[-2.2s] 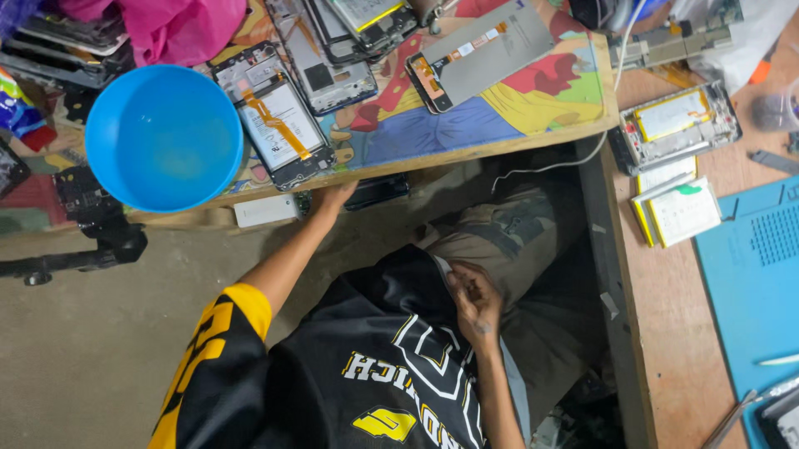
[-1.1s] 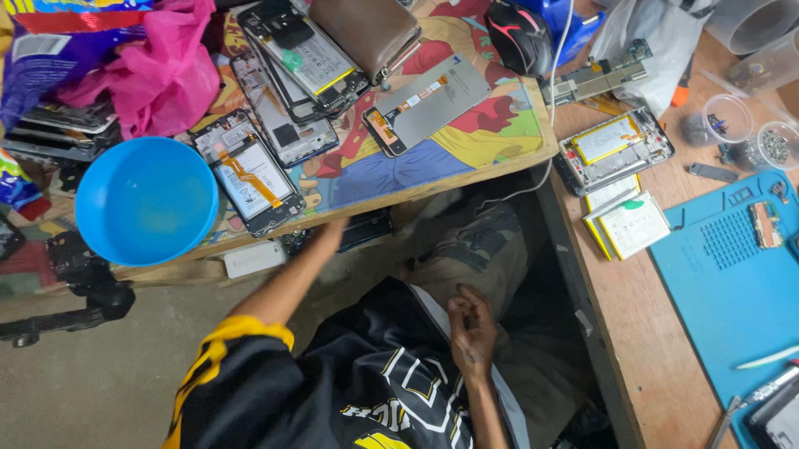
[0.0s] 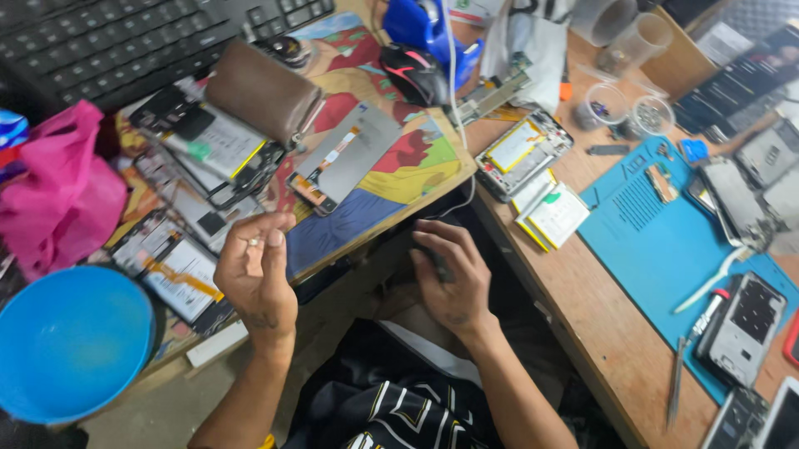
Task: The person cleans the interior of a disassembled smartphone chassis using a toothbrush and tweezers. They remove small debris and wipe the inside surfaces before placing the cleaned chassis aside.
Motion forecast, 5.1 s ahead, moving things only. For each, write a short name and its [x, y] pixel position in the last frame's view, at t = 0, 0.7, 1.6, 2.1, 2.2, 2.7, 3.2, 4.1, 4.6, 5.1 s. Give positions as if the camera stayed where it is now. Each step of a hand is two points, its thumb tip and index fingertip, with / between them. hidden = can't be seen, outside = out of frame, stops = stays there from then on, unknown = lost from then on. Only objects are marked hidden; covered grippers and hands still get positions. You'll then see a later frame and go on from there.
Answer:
open phone chassis with yellow-edged battery: [524, 152] [531, 142] [620, 280] [616, 303] [614, 302] [615, 303] [621, 302] [618, 300] [615, 298] [610, 298]
metal tweezers: [675, 380] [675, 380] [675, 380] [675, 380] [675, 380] [675, 380] [675, 380] [675, 380] [696, 376] [688, 385]
left hand: [277, 229]/[279, 216] [537, 174]/[531, 116] [632, 312]/[637, 240] [617, 280]/[616, 254] [616, 278]/[617, 256] [620, 284]/[614, 277] [616, 285]/[615, 279] [613, 294]/[616, 283] [608, 293]/[613, 278] [597, 297]/[601, 280]
right hand: [414, 251]/[418, 234] [553, 290]/[566, 272] [634, 371]/[661, 349] [611, 370]/[630, 349] [611, 367]/[629, 348] [609, 359]/[631, 342] [614, 329]/[644, 306] [605, 338]/[626, 308] [686, 402]/[704, 399] [680, 415]/[690, 404]

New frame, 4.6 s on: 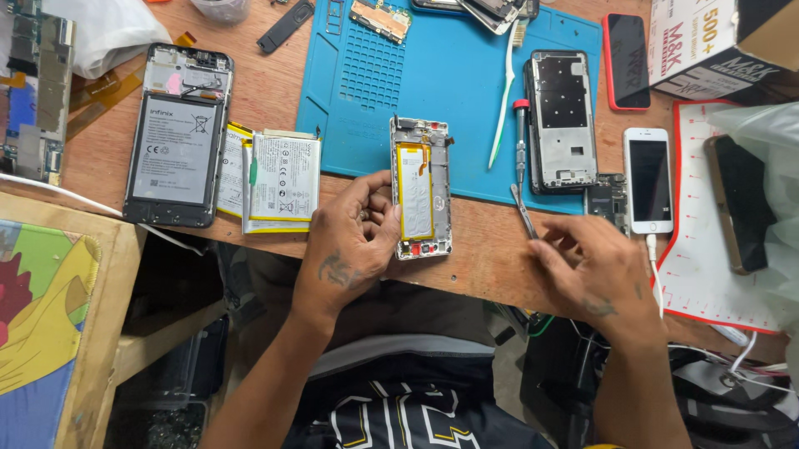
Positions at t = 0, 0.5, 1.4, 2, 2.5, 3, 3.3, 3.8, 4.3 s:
open phone chassis with yellow-edged battery: [421, 188] [418, 191] [430, 210] [423, 202] [425, 185] [431, 223] [429, 223] [431, 225] [421, 227]
metal tweezers: [528, 222] [528, 230] [529, 228] [507, 237] [488, 245] [492, 208] [481, 214] [476, 207] [435, 191]
left hand: [400, 209]/[398, 179] [396, 220]/[389, 193] [395, 232]/[401, 203] [399, 218]/[400, 183] [417, 241]/[392, 155] [412, 266]/[419, 184] [426, 262]/[414, 190] [430, 268]/[413, 178] [432, 269]/[399, 181]
right hand: [537, 242]/[550, 224] [541, 252]/[543, 234] [538, 239]/[542, 226] [443, 276]/[445, 233] [490, 255]/[486, 238] [511, 229]/[503, 204] [505, 235]/[488, 206] [502, 217]/[490, 200] [481, 213]/[453, 192]

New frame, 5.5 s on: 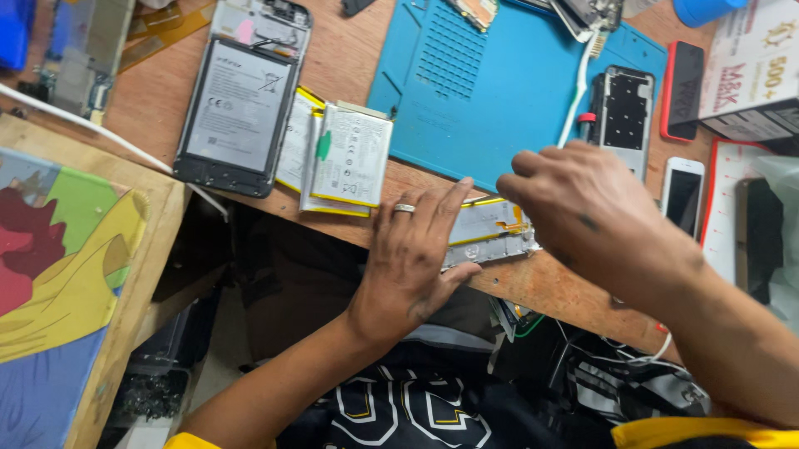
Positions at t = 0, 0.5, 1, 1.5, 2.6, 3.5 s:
open phone chassis with yellow-edged battery: [481, 232] [506, 246] [514, 244] [515, 248] [503, 245] [479, 249]
metal tweezers: hidden [573, 262] [589, 248] [576, 243] [592, 271] hidden
left hand: [477, 274]/[463, 178] [487, 283]/[488, 196] [494, 277]/[497, 195] [495, 283]/[484, 211] [491, 281]/[476, 212] [498, 278]/[475, 208]
right hand: [539, 201]/[510, 187] [584, 277]/[591, 262] [590, 270]/[609, 255] [579, 262]/[590, 247] [562, 261]/[586, 241] outside

